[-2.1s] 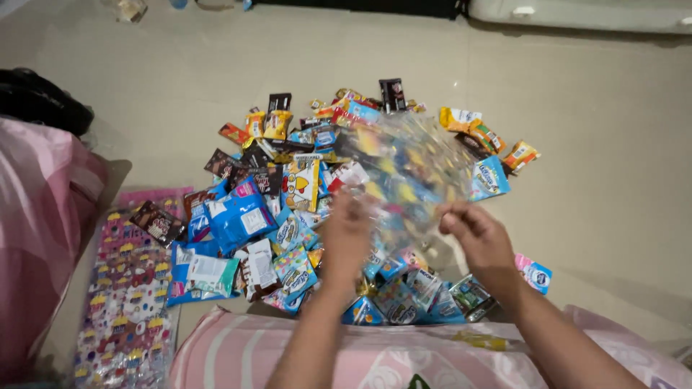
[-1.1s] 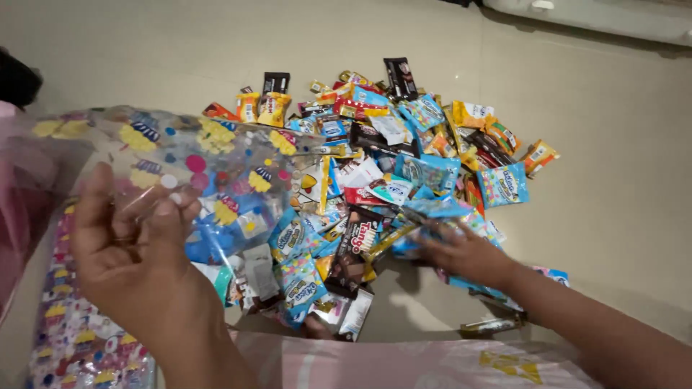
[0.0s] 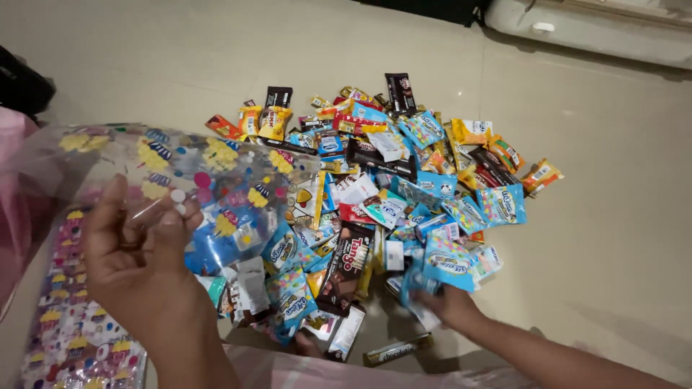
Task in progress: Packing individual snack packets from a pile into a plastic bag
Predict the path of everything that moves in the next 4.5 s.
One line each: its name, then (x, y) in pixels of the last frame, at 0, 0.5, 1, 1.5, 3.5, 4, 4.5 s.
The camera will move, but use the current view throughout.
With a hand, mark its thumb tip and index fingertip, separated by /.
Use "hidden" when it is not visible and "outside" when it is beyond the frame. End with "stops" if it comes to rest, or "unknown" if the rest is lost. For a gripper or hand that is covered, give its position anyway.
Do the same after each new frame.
clear cupcake-print plastic bag: (173, 189) (173, 194) (178, 194) (50, 223) (146, 236) (155, 231) (151, 208)
pink and blue milk carton: (422, 297) (379, 218) stops
dark brown Tango wafer packet: (492, 168) (492, 168) (492, 168) (492, 168) (438, 169) (334, 206) (334, 206)
small orange snack packet: (542, 176) (542, 176) (542, 176) (542, 176) (461, 196) (334, 254) (334, 254)
orange and green snack packet: (505, 152) (505, 152) (505, 152) (505, 152) (454, 152) (291, 194) (291, 194)
gold stick snack packet: (397, 350) (397, 350) (386, 317) (379, 261) hidden hidden hidden
left hand: (167, 215)/(115, 184) (166, 210)/(116, 182) (164, 213)/(114, 187) (76, 252)/outside (105, 258)/(125, 248) (129, 278)/(130, 279) (183, 239)/(113, 219)
right hand: (416, 290)/(423, 282) (393, 331)/(397, 304) (406, 313)/(398, 291) (375, 276)/(378, 275) (441, 180)/(439, 168) (458, 120)/(458, 121) (452, 183)/(452, 185)

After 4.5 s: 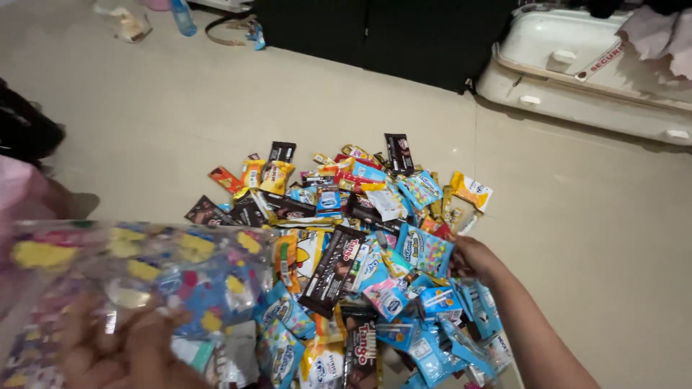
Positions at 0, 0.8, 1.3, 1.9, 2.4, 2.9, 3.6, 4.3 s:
clear cupcake-print plastic bag: (146, 281) (212, 269) (321, 282) (314, 287) (326, 312) (345, 348) (522, 380) outside
pink and blue milk carton: (386, 296) (381, 293) (520, 373) (474, 377) (466, 378) (449, 375) outside hidden
left hand: (176, 316)/(104, 293) (280, 317)/(270, 261) (406, 335)/(419, 300) (413, 335)/(418, 300) (441, 343)/(439, 313) (439, 354)/(391, 305) outside/(514, 339) outside/(664, 325)
right hand: (452, 244)/(452, 244) (378, 298)/(399, 271) (530, 325)/(486, 311) (457, 343)/(446, 336) (452, 346)/(458, 325) (458, 374)/(460, 322) (586, 387)/(565, 316) outside

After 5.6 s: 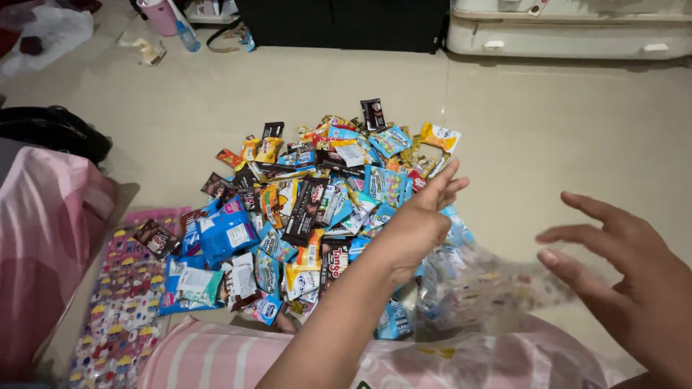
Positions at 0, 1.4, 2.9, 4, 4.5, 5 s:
clear cupcake-print plastic bag: (492, 286) (531, 297) (500, 273) (564, 279) (496, 281) (464, 260)
light blue snack packet: (394, 321) (394, 321) (390, 293) hidden hidden hidden
left hand: (444, 235)/(459, 166) (518, 351)/(512, 338) (391, 301)/(386, 286) (557, 329)/(524, 271) (463, 286)/(459, 247) (321, 231)/(294, 207)
right hand: (549, 255)/(540, 233) (591, 261)/(591, 230) (562, 239)/(554, 241) (624, 276)/(592, 236) (593, 262)/(560, 243) (567, 251)/(527, 238)

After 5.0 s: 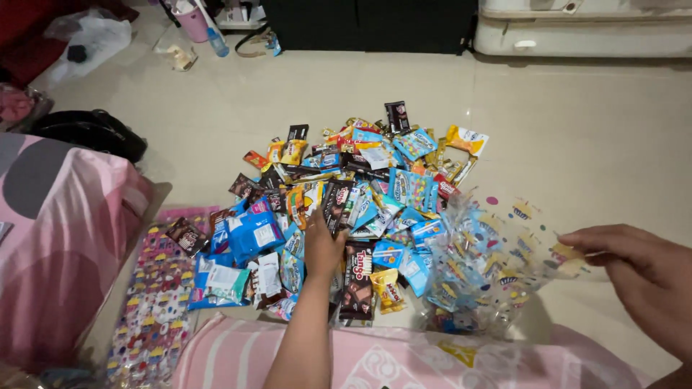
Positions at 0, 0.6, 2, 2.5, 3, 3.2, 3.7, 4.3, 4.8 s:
clear cupcake-print plastic bag: (497, 265) (511, 267) (570, 286) (552, 281) (538, 277) (532, 276) (583, 294) (553, 293) (542, 288)
dark brown Tango wafer packet: (335, 205) (347, 145) hidden hidden hidden hidden hidden hidden hidden
small orange snack packet: (339, 253) (339, 253) (339, 253) (339, 253) (341, 243) (347, 216) (569, 263) (502, 302) (505, 301)
yellow and white snack packet: (333, 284) (333, 284) (333, 284) (333, 284) (333, 284) (333, 284) (333, 284) (333, 284) (344, 265)
left hand: (346, 232)/(320, 207) (366, 188)/(352, 167) (571, 313)/(498, 272) (293, 225)/(288, 221) (347, 247)/(331, 239) (350, 224)/(339, 217) (569, 315)/(553, 253) (378, 218)/(367, 207) (336, 282)/(333, 257)
right hand: (613, 258)/(567, 243) (612, 283)/(577, 255) (659, 306)/(632, 246) unknown

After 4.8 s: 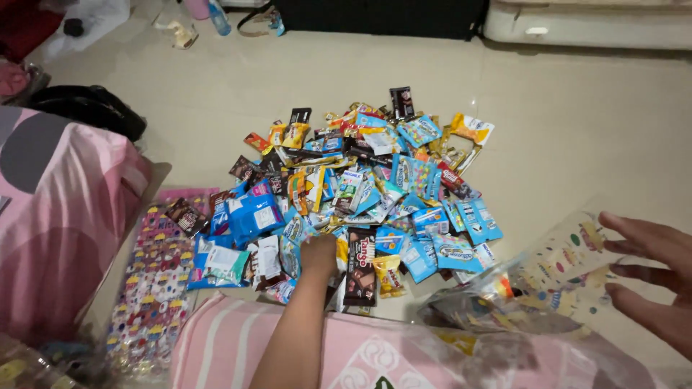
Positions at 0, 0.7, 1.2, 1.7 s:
clear cupcake-print plastic bag: (535, 276) (597, 299) (575, 296) (554, 284)
yellow and white snack packet: (339, 251) (637, 263) (559, 281) (509, 293)
left hand: (332, 267)/(329, 243) (574, 276)/(600, 245) (500, 311)/(528, 304) (505, 320)/(492, 279)
right hand: (612, 287)/(606, 213) (631, 296)/(629, 214) (622, 274)/(618, 232) (625, 245)/(628, 215)

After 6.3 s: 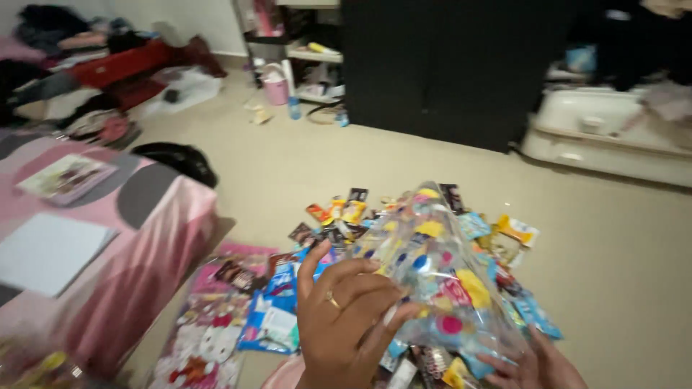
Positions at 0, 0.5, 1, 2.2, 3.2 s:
clear cupcake-print plastic bag: (432, 270) (457, 283) (450, 305) hidden outside
left hand: (412, 300)/(400, 297) (410, 284)/(455, 282) (334, 265)/(375, 263) (348, 282)/(341, 271) (418, 291)/(403, 256)
right hand: (534, 315)/(490, 324) (488, 338)/(436, 324) (519, 322)/(504, 321) unknown

